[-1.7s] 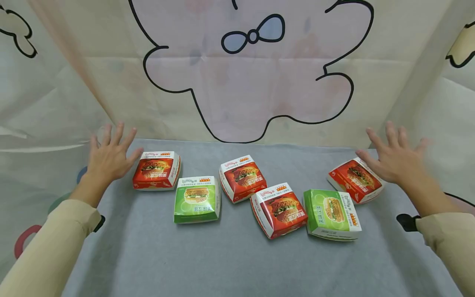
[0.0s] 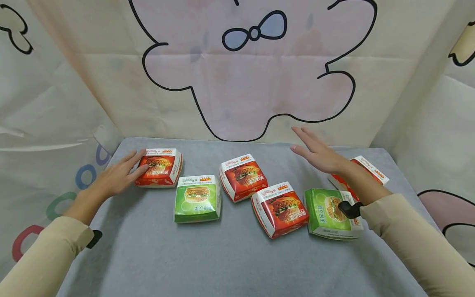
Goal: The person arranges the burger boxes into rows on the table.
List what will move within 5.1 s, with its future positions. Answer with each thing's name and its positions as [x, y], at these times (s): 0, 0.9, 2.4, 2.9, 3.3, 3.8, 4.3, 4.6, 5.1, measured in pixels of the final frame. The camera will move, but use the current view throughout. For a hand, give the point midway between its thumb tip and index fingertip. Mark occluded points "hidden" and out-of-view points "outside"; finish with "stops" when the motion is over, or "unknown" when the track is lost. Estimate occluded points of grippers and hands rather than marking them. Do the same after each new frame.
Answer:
red burger box: [159, 167] [172, 159] [191, 153] [196, 152] [200, 152] stops
left hand: [149, 158] [163, 150] [181, 146] [185, 146] [188, 146] stops

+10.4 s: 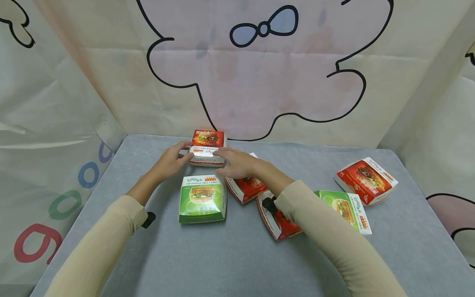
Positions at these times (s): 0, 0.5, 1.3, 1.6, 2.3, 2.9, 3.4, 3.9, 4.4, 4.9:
left hand: [195, 148] [196, 147] [191, 148] [195, 161] [200, 178] [202, 178] [203, 177] [210, 176] stops
right hand: [216, 163] [216, 163] [217, 162] [216, 176] [215, 199] [215, 201] [219, 200] [223, 197] [222, 193] [218, 194]

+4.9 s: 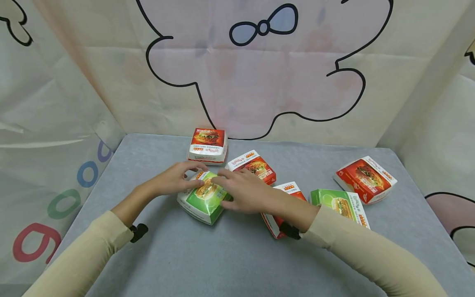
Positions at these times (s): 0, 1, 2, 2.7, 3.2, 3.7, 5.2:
green burger box: [204, 196] [204, 193] [205, 195] [203, 194] [203, 193] [203, 192] [198, 187]
left hand: [209, 178] [206, 177] [208, 181] [206, 182] [204, 182] [203, 181] [193, 177]

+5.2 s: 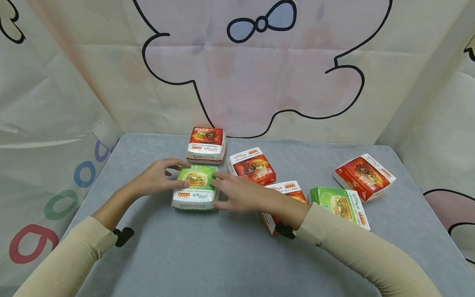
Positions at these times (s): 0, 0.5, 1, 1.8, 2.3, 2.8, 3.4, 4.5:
left hand: [191, 177] [191, 176] [203, 162] [233, 160] [238, 166] [241, 169] [244, 173] [244, 175]
right hand: [213, 195] [212, 195] [231, 170] [261, 169] [265, 171] [265, 170] [268, 168] [262, 170]

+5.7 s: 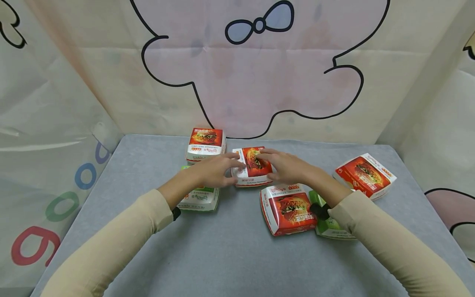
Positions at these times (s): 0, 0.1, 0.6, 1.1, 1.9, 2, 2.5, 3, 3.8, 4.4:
red burger box: [252, 166] [252, 165] [252, 163] [250, 163] [250, 161] [250, 161] [251, 158] [250, 156] [249, 151] [248, 149]
left hand: [245, 174] [245, 175] [246, 176] [243, 169] [244, 174] [244, 173] [243, 171] [243, 169] [244, 164] [245, 163]
right hand: [265, 168] [264, 167] [261, 167] [262, 168] [260, 169] [260, 168] [263, 164] [263, 161] [263, 156] [262, 155]

